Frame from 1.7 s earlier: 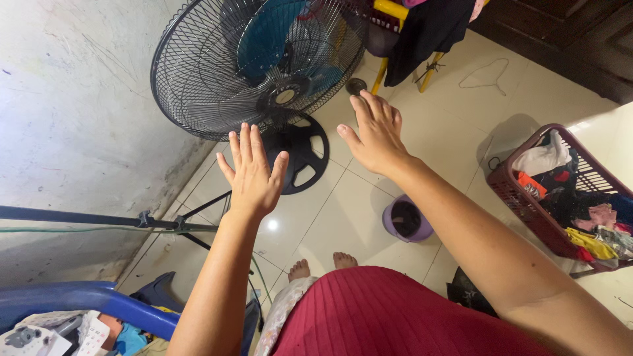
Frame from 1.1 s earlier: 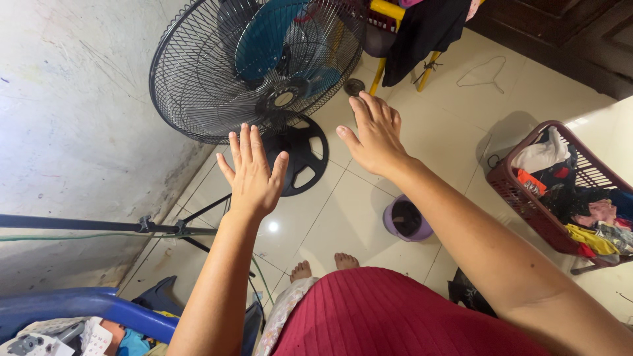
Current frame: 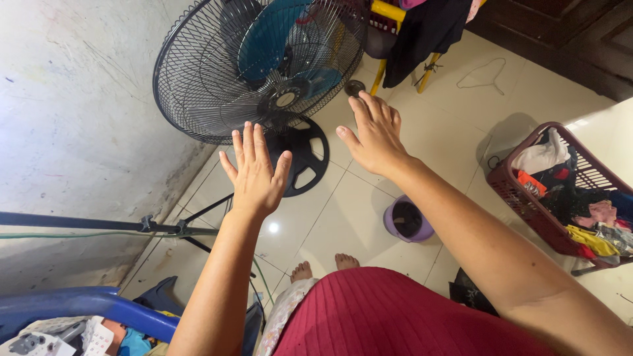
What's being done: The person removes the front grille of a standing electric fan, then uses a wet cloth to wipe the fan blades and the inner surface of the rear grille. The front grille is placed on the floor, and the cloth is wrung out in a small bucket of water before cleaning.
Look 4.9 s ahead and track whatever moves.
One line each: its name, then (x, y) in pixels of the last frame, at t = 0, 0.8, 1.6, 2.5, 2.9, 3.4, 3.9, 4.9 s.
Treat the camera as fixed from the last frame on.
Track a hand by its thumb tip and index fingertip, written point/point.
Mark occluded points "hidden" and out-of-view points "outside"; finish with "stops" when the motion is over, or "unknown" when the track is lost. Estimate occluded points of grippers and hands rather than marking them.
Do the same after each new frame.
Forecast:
black wire front fan grille: (272, 75) (272, 75) (272, 75) (265, 68) (267, 71) (269, 71) (268, 67) (256, 72)
left hand: (288, 153)/(255, 126) (226, 106)/(245, 102) outside (248, 47)/outside (249, 45)/outside (247, 44)/outside (244, 41)/outside (236, 41)/(122, 10)
right hand: (341, 131)/(354, 98) (340, 93)/(336, 94) outside outside outside (290, 9)/outside (334, 75)/(303, 94) outside

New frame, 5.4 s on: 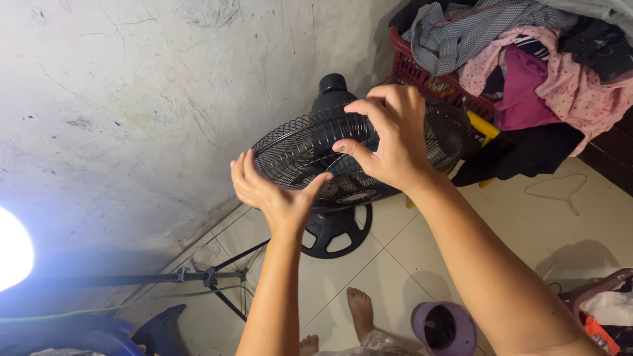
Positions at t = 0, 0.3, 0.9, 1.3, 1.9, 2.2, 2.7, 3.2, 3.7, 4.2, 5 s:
black wire front fan grille: (351, 163) (347, 165) (349, 163) (350, 164) (351, 172) (355, 166) (355, 166) (364, 166) (366, 163) (355, 167) (352, 170)
left hand: (330, 176)/(248, 154) (314, 183)/(240, 161) (309, 183)/(251, 160) (310, 181)/(253, 162) (291, 180)/(263, 170) (295, 179)/(263, 170) (296, 178)/(261, 173) (299, 172)/(282, 151) (293, 173)/(278, 156) (263, 172)/(263, 184) (247, 201)/(254, 203)
right hand: (330, 148)/(350, 108) (331, 149)/(350, 110) (333, 148)/(352, 110) (334, 149)/(352, 110) (338, 148)/(360, 109) (405, 165)/(415, 168) (402, 151)/(431, 125) (371, 146)/(414, 99) (320, 180)/(301, 135) (308, 194)/(281, 152) (308, 197)/(289, 161)

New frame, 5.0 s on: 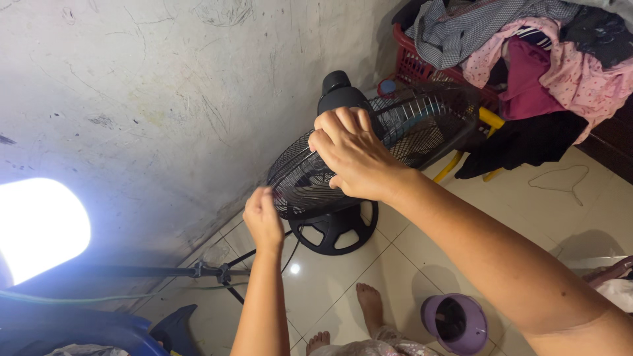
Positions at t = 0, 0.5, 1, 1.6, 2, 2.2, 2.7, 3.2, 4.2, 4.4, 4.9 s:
black wire front fan grille: (371, 158) (373, 157) (374, 153) (377, 157) (378, 156) (379, 157) (379, 155) (385, 150) (379, 151) stops
left hand: (266, 190)/(272, 194) (304, 164)/(295, 171) (332, 146)/(312, 146) (324, 131)/(310, 146) (323, 127)/(310, 143) (323, 127)/(309, 142) (327, 126)/(313, 142) (347, 122)/(323, 132) (334, 102)/(313, 123) (333, 100)/(312, 121) (326, 96)/(308, 116)
right hand: (330, 183)/(314, 146) (330, 175)/(311, 149) (343, 166)/(327, 129) (405, 91)/(419, 88) (400, 85)/(414, 81) (396, 75)/(410, 99) (407, 53)/(412, 96) (411, 46)/(411, 85) (496, 95)/(478, 113) (491, 93)/(474, 110) (480, 99)/(463, 108)

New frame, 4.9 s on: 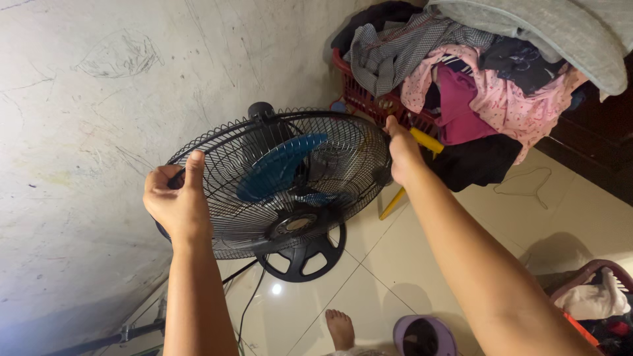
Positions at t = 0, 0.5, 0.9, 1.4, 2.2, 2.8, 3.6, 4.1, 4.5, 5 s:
black wire front fan grille: (284, 190) (298, 205) (298, 209) (296, 199) (296, 200) (302, 206) (308, 262) (317, 309) (325, 326) (344, 297)
left hand: (199, 154)/(187, 175) (222, 192)/(215, 210) (223, 192)/(215, 212) (226, 160)/(208, 174) (215, 160)/(204, 175) (222, 181)/(209, 194) (215, 257)/(202, 271) (247, 352)/(219, 342) outside/(282, 347) (340, 341)/(323, 329)
right hand: (397, 118)/(383, 128) (408, 142)/(402, 144) (410, 144)/(402, 147) (409, 142)/(411, 159) (414, 135)/(410, 134) (419, 147)/(411, 154) (427, 195)/(421, 198) (427, 258)/(424, 261) (402, 284)/(396, 287) (396, 307)/(386, 305)

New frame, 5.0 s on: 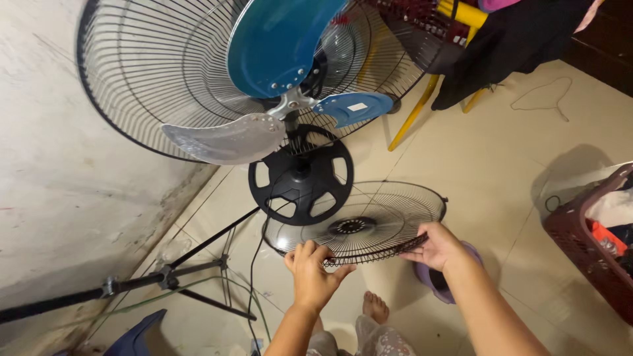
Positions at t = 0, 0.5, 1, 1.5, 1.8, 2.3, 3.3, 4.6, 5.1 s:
black wire front fan grille: (354, 224) (389, 193) (391, 202) (389, 187) (384, 183) (392, 195) (390, 189) (372, 187) (376, 181)
left hand: (354, 270)/(332, 258) (296, 211)/(317, 200) (307, 195)/(327, 186) (313, 185)/(333, 174) (313, 184)/(331, 172) (322, 182)/(338, 174) (335, 178)/(341, 171) (341, 185)/(322, 169) (343, 186)/(324, 173)
right hand: (419, 232)/(406, 233) (400, 209)/(393, 206) (383, 197)/(381, 192) (373, 179)/(373, 189) (370, 182)/(369, 182) (364, 189)/(371, 200) (362, 183)/(370, 193) (352, 211)/(352, 200) (361, 214)/(355, 198)

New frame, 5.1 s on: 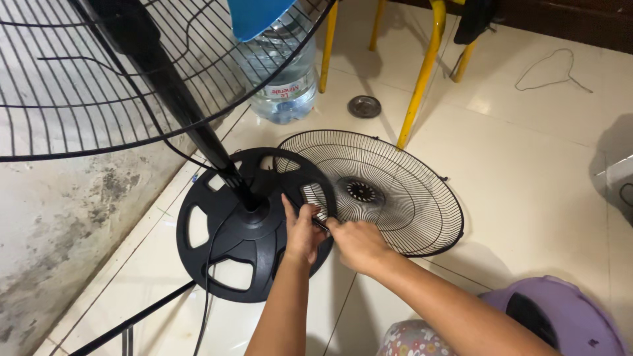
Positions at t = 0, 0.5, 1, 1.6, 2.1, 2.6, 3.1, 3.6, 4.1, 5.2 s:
black wire front fan grille: (364, 192) (375, 182) (387, 171) stops
small purple bucket: (552, 318) (552, 318) (552, 318) (552, 318) (552, 318) (552, 318) (551, 337) (454, 295) (357, 273) (362, 268)
left hand: (312, 207)/(282, 199) (308, 193)/(302, 194) (295, 203)/(310, 198) (290, 205)/(307, 198) (298, 186)/(331, 172) (363, 200)/(408, 204) (391, 214)/(434, 224) (348, 224)/(363, 231) (308, 247)/(310, 243) (311, 260)/(311, 245)
right hand: (349, 246)/(335, 223) (357, 233)/(346, 212) (372, 221)/(365, 209) (355, 232)/(361, 220) (349, 194)/(347, 191) (440, 243)/(440, 237) (506, 285)/(504, 288) (416, 277)/(408, 277) (326, 246)/(317, 242) (376, 210)/(372, 216)

